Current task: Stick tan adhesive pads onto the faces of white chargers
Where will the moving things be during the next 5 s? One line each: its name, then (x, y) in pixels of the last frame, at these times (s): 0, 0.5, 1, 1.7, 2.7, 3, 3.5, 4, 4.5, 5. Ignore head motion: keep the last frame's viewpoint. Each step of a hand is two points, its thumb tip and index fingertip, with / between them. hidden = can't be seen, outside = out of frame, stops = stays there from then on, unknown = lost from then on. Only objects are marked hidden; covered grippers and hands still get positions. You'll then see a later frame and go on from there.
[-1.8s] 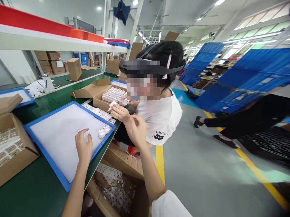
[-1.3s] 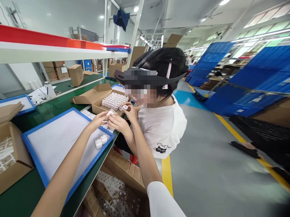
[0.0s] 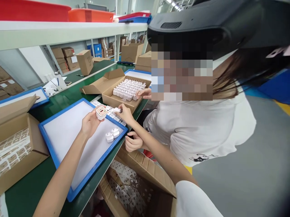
white charger with tan pad: (101, 112) (101, 116) (102, 117) (97, 119) (94, 119) (96, 119) (98, 116) stops
white charger with tan pad: (116, 110) (118, 111) (129, 99) (130, 102) (104, 112) stops
left hand: (96, 110)/(104, 107) (96, 116)/(103, 112) (98, 116)/(104, 112) (93, 117)/(98, 114) (97, 125)/(93, 116) (101, 122)/(94, 116) (102, 120)/(97, 113) stops
right hand: (114, 109)/(117, 108) (117, 112)/(118, 109) (129, 101)/(131, 98) (123, 108)/(126, 101) (104, 119)/(103, 110) stops

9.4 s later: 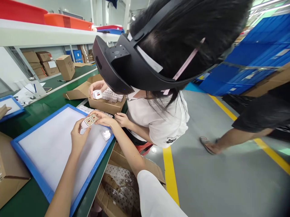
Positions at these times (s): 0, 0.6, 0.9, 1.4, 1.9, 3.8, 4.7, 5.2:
white charger with tan pad: (93, 118) (94, 118) (95, 119) (97, 116) (92, 135) hidden hidden hidden
left hand: (90, 126)/(86, 120) (91, 126)/(87, 120) (86, 127)/(81, 119) (85, 125)/(83, 118) (91, 146)/(88, 142) unknown
right hand: (93, 125)/(90, 115) (94, 125)/(91, 116) (96, 125)/(92, 116) (96, 117)/(89, 116) (90, 139)/(90, 135) outside outside outside

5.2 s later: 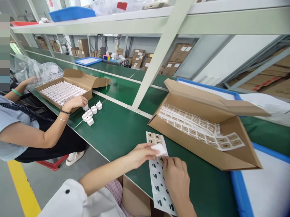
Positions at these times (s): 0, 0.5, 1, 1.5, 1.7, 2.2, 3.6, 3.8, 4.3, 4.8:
white charger: (158, 149) (163, 137) (172, 146) (175, 160) (177, 173) (172, 208) outside outside outside outside
tan adhesive pad: hidden (165, 161) (165, 167) (175, 179) outside outside outside outside outside outside
white backing sheet of adhesive pads: (160, 173) (153, 163) (152, 173) (158, 172) (161, 171) stops
left hand: (162, 153)/(158, 146) (164, 136)/(163, 136) (172, 146)/(170, 143) unknown
right hand: (166, 158)/(165, 159) (173, 162)/(168, 164) (173, 169)/(167, 171) (185, 183)/(184, 193) outside outside outside outside outside outside

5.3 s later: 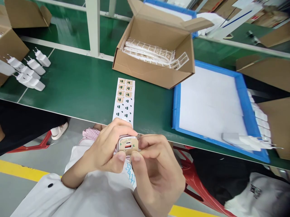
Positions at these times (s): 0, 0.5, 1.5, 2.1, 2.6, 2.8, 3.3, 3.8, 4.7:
white charger: (127, 145) (125, 139) (123, 134) (140, 136) (213, 121) (210, 122) hidden hidden hidden
tan adhesive pad: (129, 145) (125, 140) (123, 135) (140, 136) hidden hidden hidden hidden hidden
tan adhesive pad: (120, 99) (120, 99) (120, 99) (120, 99) (120, 99) (120, 99) hidden hidden (123, 105)
white backing sheet of adhesive pads: (124, 106) (124, 106) (124, 106) (124, 106) (124, 106) (124, 106) (124, 106) (126, 112) (129, 117)
left hand: (131, 158)/(139, 136) (119, 146)/(131, 131) (105, 165)/(125, 126) (143, 130)/(149, 137) (114, 104)/(116, 100) (113, 103)/(113, 98) (115, 106)/(116, 99) (115, 112)/(119, 104) (120, 114)/(127, 103)
right hand: (132, 151)/(136, 164) (119, 144)/(131, 132) (124, 122)/(129, 132) (156, 128)/(136, 122) (224, 116)/(214, 112) (216, 118)/(229, 114) (241, 127)/(245, 129) (144, 104)/(144, 96) (129, 107)/(125, 106)

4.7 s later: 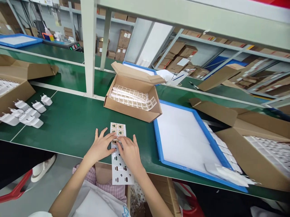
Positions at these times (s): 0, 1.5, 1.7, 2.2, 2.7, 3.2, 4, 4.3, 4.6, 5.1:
white charger: (34, 122) (38, 127) (72, 135) (112, 169) (117, 167) (125, 176) (116, 177) (116, 178) (117, 179) (114, 175)
tan adhesive pad: (115, 140) (120, 146) (119, 142) (121, 154) (131, 173) (147, 155) (118, 182) (118, 180) (121, 183) (118, 180)
white backing sheet of adhesive pads: (120, 152) (115, 138) stops
left hand: (113, 148)/(118, 138) (44, 128)/(43, 123) (72, 139)/(74, 130) (115, 175)/(114, 159) (115, 176)/(119, 152) (130, 189)/(127, 163) (113, 192)/(122, 166) (114, 192)/(123, 168) (116, 186)/(125, 168) (112, 185)/(123, 166)
right hand: (120, 141)/(116, 141) (120, 150)/(122, 153) (118, 148)/(118, 153) (124, 159)/(122, 167) (135, 177)/(132, 190) (146, 160)/(142, 167) (125, 184)/(125, 198) (126, 184)/(126, 198) (129, 190)/(129, 204) (125, 184)/(125, 197)

